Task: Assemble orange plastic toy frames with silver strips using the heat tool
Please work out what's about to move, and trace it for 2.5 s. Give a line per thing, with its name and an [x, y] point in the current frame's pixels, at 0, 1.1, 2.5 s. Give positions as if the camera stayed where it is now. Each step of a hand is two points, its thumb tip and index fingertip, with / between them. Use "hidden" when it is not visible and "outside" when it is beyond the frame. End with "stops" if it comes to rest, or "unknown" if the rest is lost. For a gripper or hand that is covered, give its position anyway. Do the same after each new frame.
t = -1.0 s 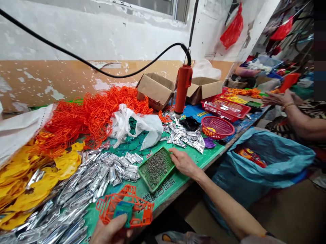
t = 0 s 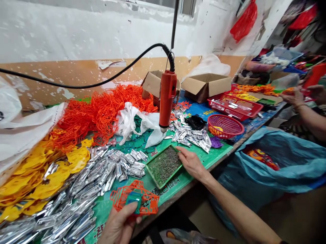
green tray of screws: [165, 166] [166, 153] [157, 166]

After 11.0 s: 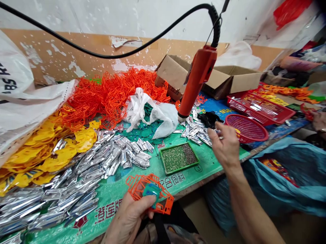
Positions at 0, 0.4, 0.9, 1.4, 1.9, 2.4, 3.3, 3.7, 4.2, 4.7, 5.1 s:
orange corded electric tool: [197, 82] [207, 78] [206, 114] [206, 120] [206, 121] [206, 122] [238, 139] [233, 138] [231, 141] [232, 146] [232, 148]
left hand: [156, 193]/[155, 180] [160, 195]/[156, 187] [161, 193]/[158, 186] [162, 194]/[158, 185] [161, 192]/[159, 185] [161, 190]/[157, 184] [158, 188]/[156, 183] [157, 186]/[156, 182] [158, 186]/[155, 183] [159, 188]/[155, 186] [158, 187]/[156, 181]
right hand: [208, 131]/[212, 124] [195, 93]/[198, 80] [184, 130]/[187, 125] [185, 131]/[187, 132] [184, 132]/[187, 133] [184, 133]/[187, 131] [191, 167]/[200, 137] [184, 169]/[194, 138] [180, 171]/[190, 139] [177, 177]/[181, 151] [176, 178]/[183, 148]

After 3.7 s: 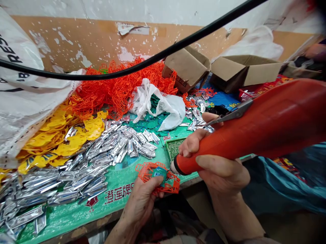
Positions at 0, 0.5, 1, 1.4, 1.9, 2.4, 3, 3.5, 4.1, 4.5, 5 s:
orange plastic toy frame with teal piece: [158, 177] [159, 176] [158, 176] [157, 177] [158, 175] [158, 177] [164, 177] [167, 179] stops
orange corded electric tool: [252, 127] [249, 129] [249, 136] [248, 138] [234, 116] [224, 118] [224, 117] [249, 134] [239, 136] [242, 136] [248, 140]
left hand: [163, 174]/[161, 171] [164, 175]/[160, 171] [165, 176]/[161, 174] [164, 175]/[161, 170] [167, 176]/[162, 172] [166, 174]/[161, 173] [170, 175]/[167, 174] [173, 178]/[170, 178] [172, 178]/[170, 177] stops
right hand: [195, 157]/[208, 125] [190, 158]/[203, 126] [186, 164]/[191, 139] [186, 165]/[193, 137] [204, 126]/[209, 125] [197, 128]/[201, 127] [197, 126]/[202, 125] [211, 159]/[221, 115] [196, 163]/[207, 144] [186, 163]/[199, 129] [185, 171]/[193, 134]

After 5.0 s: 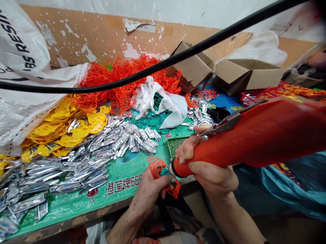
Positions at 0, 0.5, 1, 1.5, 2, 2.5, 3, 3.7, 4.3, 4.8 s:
orange plastic toy frame with teal piece: [165, 176] [166, 172] [166, 171] [167, 170] [165, 169] [164, 168] [163, 168] [163, 169] [160, 166] [141, 171]
orange corded electric tool: [250, 138] [268, 123] [236, 120] [227, 119] [225, 119] [254, 127] [249, 127] [251, 132] [252, 116] [239, 70]
left hand: [171, 176]/[169, 174] [172, 175]/[171, 170] [168, 171]/[168, 170] [170, 170]/[168, 170] [165, 166]/[165, 164] [165, 164]/[167, 162] [165, 165]/[165, 163] [165, 166]/[167, 163] [161, 169]/[161, 165] [133, 170]/[139, 169]
right hand: [187, 164]/[196, 130] [208, 150]/[221, 127] [202, 128]/[206, 129] [197, 128]/[202, 129] [194, 128]/[200, 127] [220, 146]/[228, 129] [207, 152]/[215, 134] [197, 160]/[202, 126] [201, 135]/[206, 128] [177, 123]/[190, 112]

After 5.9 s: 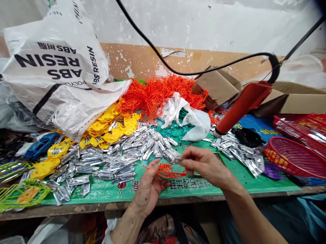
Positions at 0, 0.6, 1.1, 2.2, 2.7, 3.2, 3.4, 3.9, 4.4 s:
orange plastic toy frame with teal piece: [166, 171] [165, 170] [170, 174] [174, 181] [176, 180] [177, 182] [177, 183] [182, 181] [180, 179]
silver strip: [177, 160] [171, 176] [180, 182] [178, 198] [177, 199] [177, 198] [177, 199] hidden hidden
left hand: [158, 164]/[159, 161] [162, 169]/[162, 160] [170, 180]/[168, 160] [172, 194]/[166, 165] [174, 192]/[168, 166] [175, 193]/[170, 167] [176, 196]/[173, 168] [168, 188]/[166, 177] [174, 196]/[175, 188]
right hand: [178, 159]/[180, 161] [173, 178]/[172, 180] [178, 182]/[184, 176] [191, 194]/[188, 193] [192, 195]/[188, 195] [192, 194]/[188, 191] [192, 195]/[185, 192] [194, 197]/[189, 192] [189, 195]/[185, 190]

